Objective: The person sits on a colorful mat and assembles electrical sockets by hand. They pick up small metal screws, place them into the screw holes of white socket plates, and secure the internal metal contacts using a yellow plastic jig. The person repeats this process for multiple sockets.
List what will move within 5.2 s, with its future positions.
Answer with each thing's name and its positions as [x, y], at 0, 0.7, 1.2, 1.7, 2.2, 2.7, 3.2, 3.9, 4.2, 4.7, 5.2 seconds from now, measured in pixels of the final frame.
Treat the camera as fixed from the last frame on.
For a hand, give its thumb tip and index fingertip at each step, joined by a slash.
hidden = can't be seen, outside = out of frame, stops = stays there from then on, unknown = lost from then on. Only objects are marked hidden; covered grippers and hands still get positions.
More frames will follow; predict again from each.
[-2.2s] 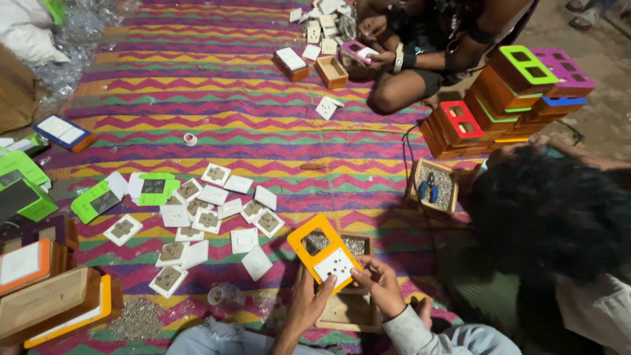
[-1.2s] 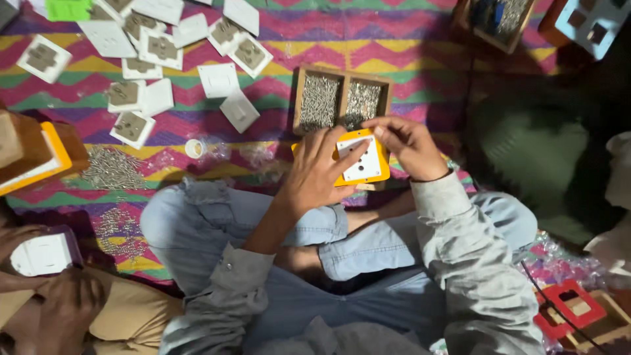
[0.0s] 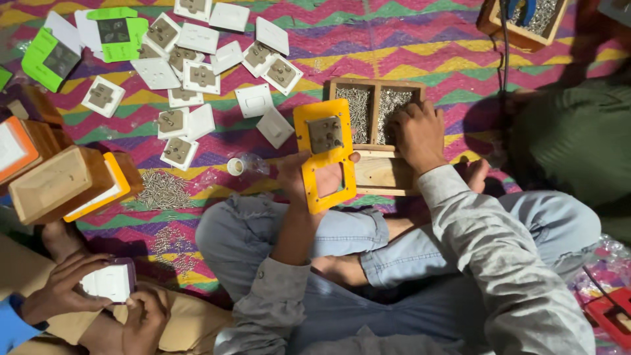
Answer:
yellow plastic plate with white socket: [325, 156] [341, 159] [345, 162] [341, 161] [338, 160] [336, 161] [334, 162] [331, 154] [332, 136] [372, 143] [325, 121]
left hand: [300, 154]/[322, 118] [315, 150]/[347, 129] [317, 153]/[349, 131] [312, 152]/[347, 129] [306, 153]/[340, 131] [304, 155]/[340, 126] [302, 155]/[335, 125] [297, 148]/[334, 119] [324, 159]/[307, 115] [353, 146]/[355, 141] [313, 128]/[309, 122]
right hand: [396, 126]/[395, 121] [376, 128]/[380, 117] [370, 131]/[370, 119] [364, 140]/[366, 125] [361, 144]/[365, 130] [364, 146]/[366, 127] [363, 147]/[359, 131] [353, 176]/[360, 139] [357, 169]/[355, 138] [436, 103]/[398, 118] [370, 126]/[368, 112]

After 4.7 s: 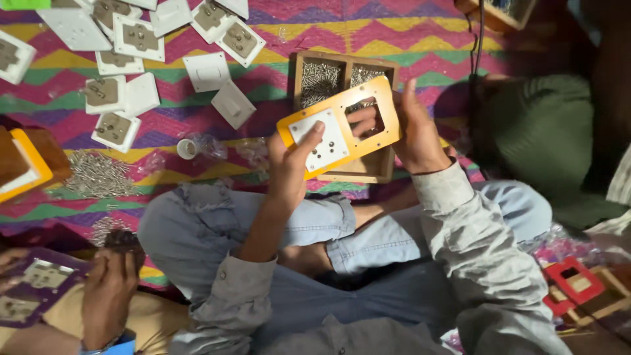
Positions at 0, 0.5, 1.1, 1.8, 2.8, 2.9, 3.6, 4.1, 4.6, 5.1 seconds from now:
yellow plastic plate with white socket: [339, 127] [288, 101] [307, 108] [315, 116] [325, 125] [332, 129] [343, 135] [354, 145] [352, 129] [359, 129]
left hand: [319, 130]/[322, 123] [274, 109]/[270, 101] [288, 119]/[289, 103] [296, 126]/[293, 101] [307, 129]/[305, 110] [316, 130]/[314, 114] [336, 141]/[335, 120] [346, 157]/[351, 138] [338, 135]/[299, 95] [353, 161]/[345, 112]
right hand: [408, 87]/[367, 101] [337, 106]/[336, 91] [332, 115]/[330, 101] [321, 118]/[318, 88] [434, 71]/[435, 67] [410, 101]/[410, 93] [350, 144]/[353, 129] [358, 150]/[388, 99] [379, 108]/[370, 116] [393, 101]/[376, 109]

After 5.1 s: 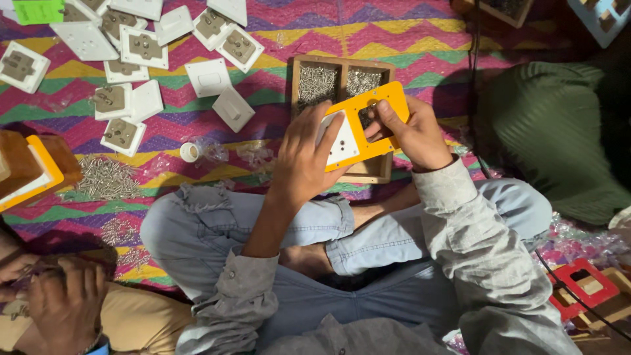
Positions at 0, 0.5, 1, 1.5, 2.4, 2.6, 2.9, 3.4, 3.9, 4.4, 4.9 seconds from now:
yellow plastic plate with white socket: [355, 128] [275, 89] [286, 91] [301, 98] [309, 102] [306, 101] [300, 99] [305, 102] [308, 104] [310, 104] [319, 92]
left hand: [350, 161]/[340, 111] [262, 132]/[288, 97] [242, 123]/[299, 95] [262, 115]/[313, 104] [267, 115]/[320, 107] [264, 115]/[316, 104] [258, 114]/[317, 103] [262, 115]/[320, 104] [260, 116]/[319, 105] [260, 118]/[317, 107] [322, 136]/[281, 92]
right hand: [387, 100]/[372, 108] [363, 111]/[363, 101] [358, 110]/[359, 109] [343, 113]/[343, 102] [335, 120]/[335, 108] [334, 123]/[332, 109] [338, 123]/[336, 112] [345, 119]/[339, 117] [346, 125]/[338, 115] [343, 129]/[339, 116] [332, 124]/[329, 90]

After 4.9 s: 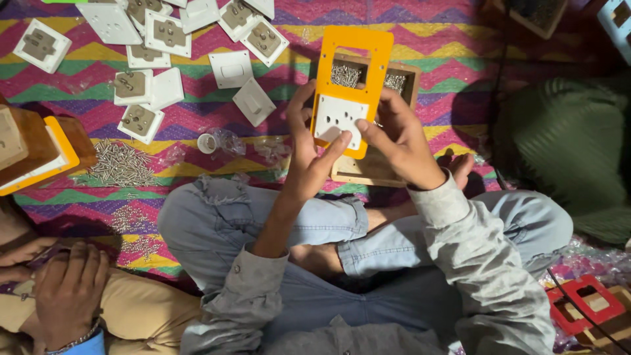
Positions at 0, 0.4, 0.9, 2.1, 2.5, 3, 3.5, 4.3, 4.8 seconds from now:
yellow plastic plate with white socket: [349, 92] [325, 105] [317, 101] [329, 107] [325, 106] [327, 105] [334, 105] [342, 112] [325, 105]
left hand: [346, 136]/[309, 89] [329, 130]/[325, 102] [318, 127]/[316, 99] [327, 132]/[328, 101] [322, 130]/[325, 98] [323, 130]/[325, 99] [332, 135]/[337, 108] [335, 139]/[343, 112] [322, 130]/[324, 101]
right hand: [359, 125]/[359, 90] [361, 123]/[356, 107] [350, 124]/[351, 112] [350, 106]/[364, 103] [374, 88]/[371, 78] [357, 123]/[357, 117] [357, 126]/[363, 118] [353, 135]/[365, 111] [354, 124]/[354, 98]

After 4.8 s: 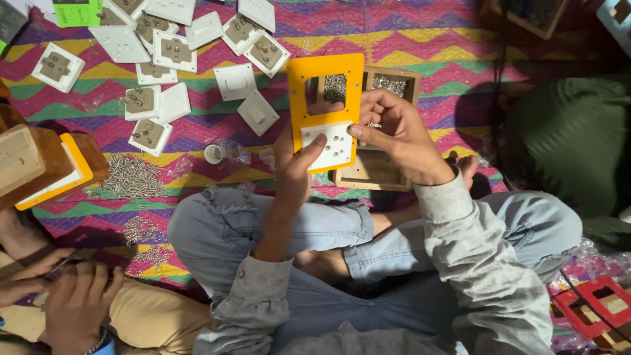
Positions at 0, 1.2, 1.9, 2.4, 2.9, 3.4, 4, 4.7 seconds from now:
yellow plastic plate with white socket: [326, 113] [312, 116] [315, 118] [315, 117] [316, 118] [313, 112] [320, 117] [327, 136]
left hand: [324, 138]/[325, 109] [316, 124]/[316, 112] [318, 125]/[316, 110] [315, 125]/[316, 111] [313, 126]/[316, 113] [322, 127]/[318, 119] [327, 128]/[326, 124] [322, 145]/[320, 134]
right hand: [355, 131]/[354, 106] [343, 137]/[340, 103] [342, 136]/[341, 105] [344, 135]/[342, 105] [345, 137]/[342, 106] [340, 127]/[344, 117] [348, 123]/[353, 121] [336, 155]/[335, 147]

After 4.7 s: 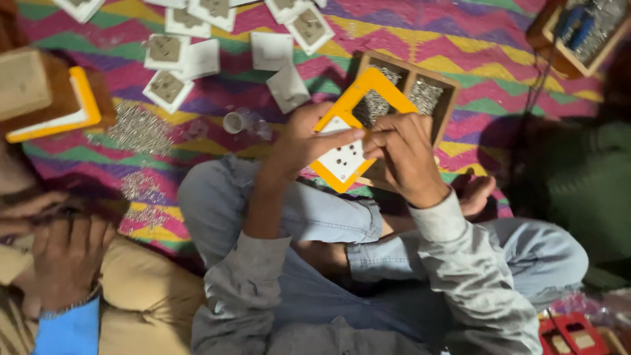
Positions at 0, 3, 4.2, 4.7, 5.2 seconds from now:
yellow plastic plate with white socket: [363, 128] [399, 51] [338, 145] [336, 154] [340, 91]
left hand: [356, 137]/[354, 125] [359, 89]/[341, 63] [354, 145]/[364, 130] [359, 158]/[359, 135] [359, 114]/[358, 89]
right hand: [367, 150]/[370, 142] [402, 83]/[411, 60] [375, 171]/[386, 175] [370, 163]/[389, 157] [385, 117]/[396, 96]

